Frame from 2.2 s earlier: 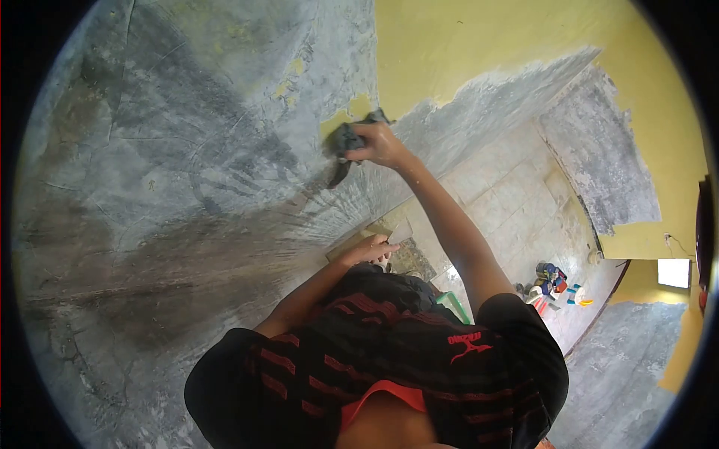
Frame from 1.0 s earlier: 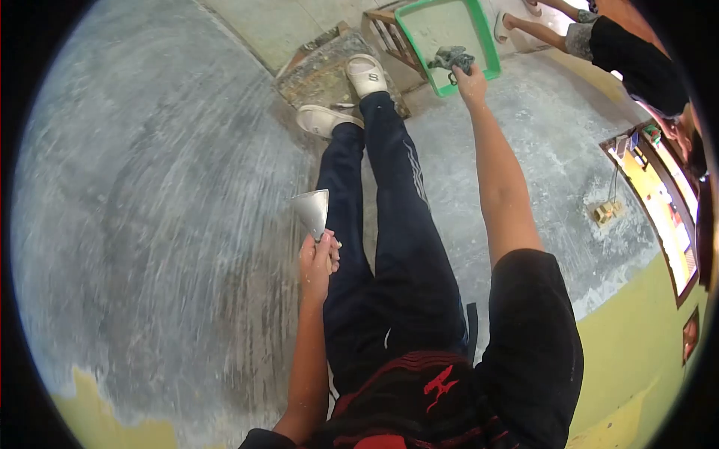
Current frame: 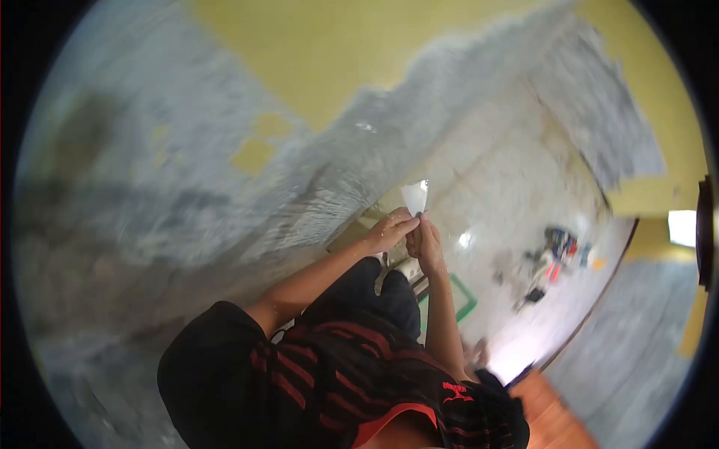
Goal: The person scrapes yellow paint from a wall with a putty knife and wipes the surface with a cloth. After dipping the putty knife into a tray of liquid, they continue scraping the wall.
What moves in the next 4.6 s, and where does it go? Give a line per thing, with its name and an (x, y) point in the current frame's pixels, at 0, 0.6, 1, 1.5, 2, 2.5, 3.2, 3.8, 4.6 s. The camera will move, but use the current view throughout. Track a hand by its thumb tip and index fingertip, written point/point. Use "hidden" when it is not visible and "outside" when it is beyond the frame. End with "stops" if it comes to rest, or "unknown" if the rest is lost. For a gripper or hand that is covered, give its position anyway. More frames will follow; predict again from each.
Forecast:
metal putty knife with wooden handle: (417, 210) (296, 173) (302, 154) (277, 128) (296, 155) (292, 156) (286, 152) (279, 162) (270, 168)
left hand: (417, 221)/(418, 228) (301, 216)/(279, 182) (321, 190)/(294, 146) (312, 176)/(285, 132) (320, 195)/(302, 154) (314, 199)/(298, 150) (292, 201)/(293, 153) (275, 208)/(285, 160) (275, 219)/(278, 168)
right hand: (427, 213)/(412, 230) (301, 182)/(315, 192) (312, 156)/(317, 169) (293, 137)/(301, 150) (308, 160)/(318, 173) (305, 158)/(310, 171) (298, 154)/(305, 167) (288, 161)/(300, 182) (280, 169)/(285, 186)

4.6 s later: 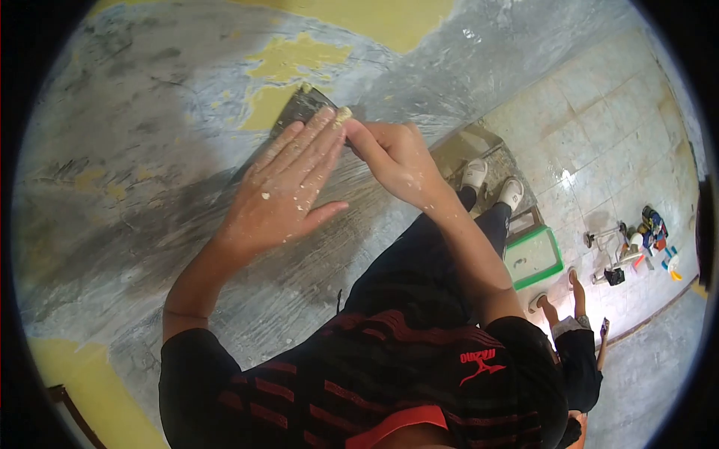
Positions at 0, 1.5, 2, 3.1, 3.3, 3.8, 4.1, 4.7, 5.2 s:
metal putty knife with wooden handle: (328, 123) (328, 113) (322, 116) (311, 112) (317, 127) (297, 117) (288, 121) (266, 131) (270, 144)
left hand: (341, 204)/(341, 128) (343, 199)/(344, 123) (337, 202)/(339, 124) (329, 204)/(328, 125) (324, 211)/(332, 138) (301, 203)/(307, 133) (286, 203)/(297, 140) (285, 219)/(276, 153) (273, 228)/(283, 156)
right hand: (345, 127)/(357, 146) (356, 118)/(374, 140) (345, 122)/(363, 144) (334, 119)/(360, 149) (334, 130)/(363, 158) (316, 123)/(340, 161) (307, 129)/(325, 178) (290, 141)/(293, 191) (296, 154)/(292, 204)

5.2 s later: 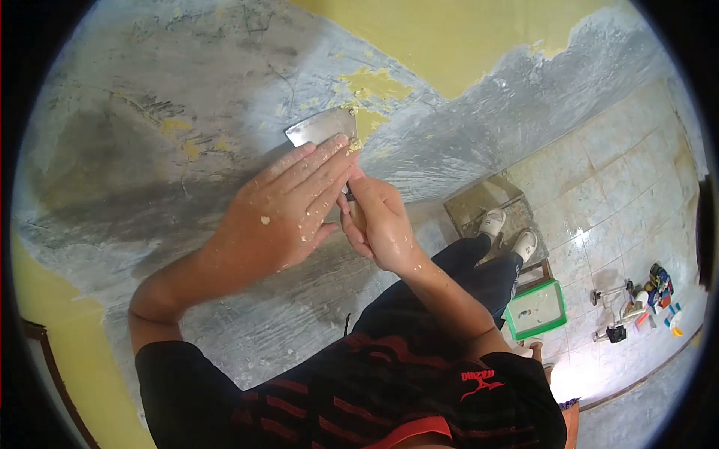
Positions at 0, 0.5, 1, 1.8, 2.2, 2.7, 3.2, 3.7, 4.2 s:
metal putty knife with wooden handle: (337, 153) (335, 154) (334, 132) (327, 132) (325, 129) (327, 117) (332, 121) (334, 142) (331, 148)
left hand: (323, 226)/(350, 164) (304, 216)/(344, 162) (303, 199)/(337, 139) (312, 191)/(337, 131) (304, 159)/(332, 124) (305, 153)/(333, 118) (309, 157)/(339, 120) (315, 172)/(345, 138) (312, 176)/(341, 142)
right hand: (357, 167)/(343, 209) (353, 164)/(337, 211) (353, 141)/(337, 187) (347, 150)/(331, 205) (344, 151)/(330, 206) (345, 136)/(333, 194) (350, 146)/(339, 202) (350, 159)/(339, 210) (350, 159)/(339, 212)

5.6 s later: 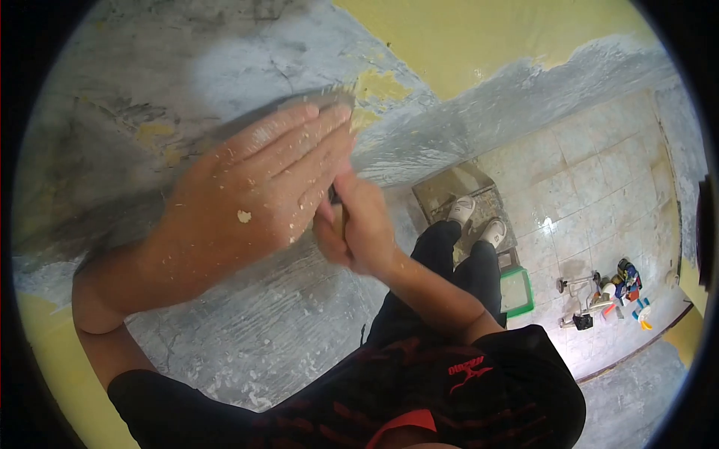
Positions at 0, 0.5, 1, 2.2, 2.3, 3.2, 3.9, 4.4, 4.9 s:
metal putty knife with wooden handle: (328, 140) (327, 141) (331, 143) (330, 141) (335, 131) (332, 150) (354, 130) (459, 173) (463, 195)
left hand: (300, 176)/(341, 138) (305, 174)/(343, 136) (308, 182)/(340, 141) (309, 171)/(345, 135) (314, 166)/(350, 129) (311, 167)/(346, 125) (309, 175)/(332, 134) (398, 284)/(395, 199) (450, 209)/(391, 137)
right hand: (346, 152)/(329, 215) (349, 148)/(330, 208) (349, 153)/(333, 214) (345, 155)/(325, 215) (351, 147)/(329, 207) (353, 159)/(328, 215) (382, 130)/(350, 180) (465, 205)/(475, 203) (470, 228)/(482, 215)

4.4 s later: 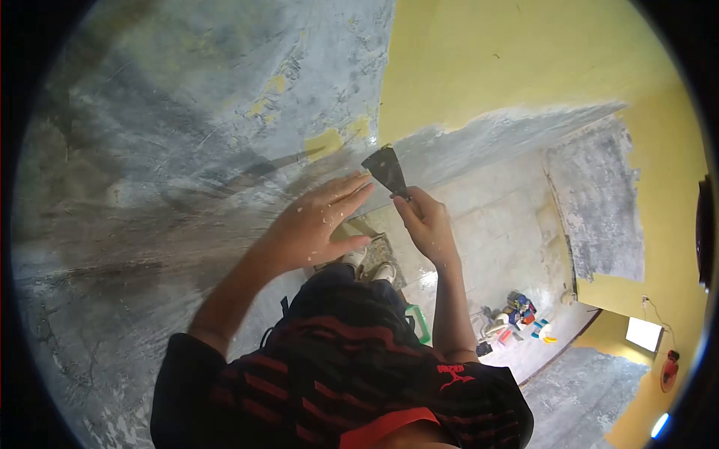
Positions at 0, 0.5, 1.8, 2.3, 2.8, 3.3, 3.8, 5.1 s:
metal putty knife with wooden handle: (394, 183) (393, 200) (353, 166) (349, 166) (329, 168) stops
left hand: (364, 242)/(368, 185) (386, 206)/(351, 160) (381, 209)/(342, 158) (382, 202)/(341, 152) (364, 206)/(331, 157) (365, 205)/(327, 157) (356, 206)/(330, 160) (316, 156)/(335, 158)
right hand: (399, 200)/(402, 203) (398, 219)/(404, 213) (367, 174)/(378, 186) (362, 168)/(368, 179) (335, 180)/(326, 190) (335, 179)/(322, 187) (334, 178)/(322, 189) (335, 173)/(331, 202)

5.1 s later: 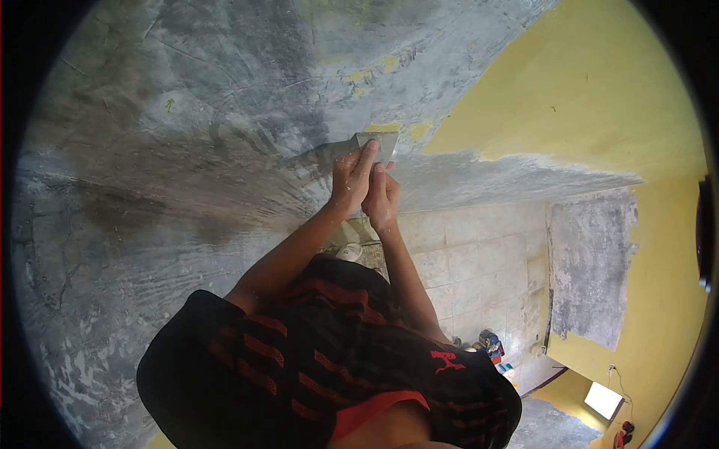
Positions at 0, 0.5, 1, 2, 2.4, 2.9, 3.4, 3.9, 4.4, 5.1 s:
left hand: (372, 143)/(386, 151) (379, 143)/(384, 161) (379, 145)/(384, 165) (381, 151)/(400, 158) (358, 156)/(379, 159) (376, 157)/(389, 164) (374, 148)/(385, 161) (379, 146)/(388, 160) (381, 146)/(382, 165) (378, 147)/(396, 160)
right hand: (381, 165)/(369, 191) (387, 154)/(378, 182) (387, 163)/(370, 184) (391, 169)/(388, 196) (374, 172)/(381, 198) (385, 173)/(382, 201) (381, 167)/(374, 194) (382, 168)/(372, 194) (380, 166)/(370, 193) (386, 168)/(386, 193)

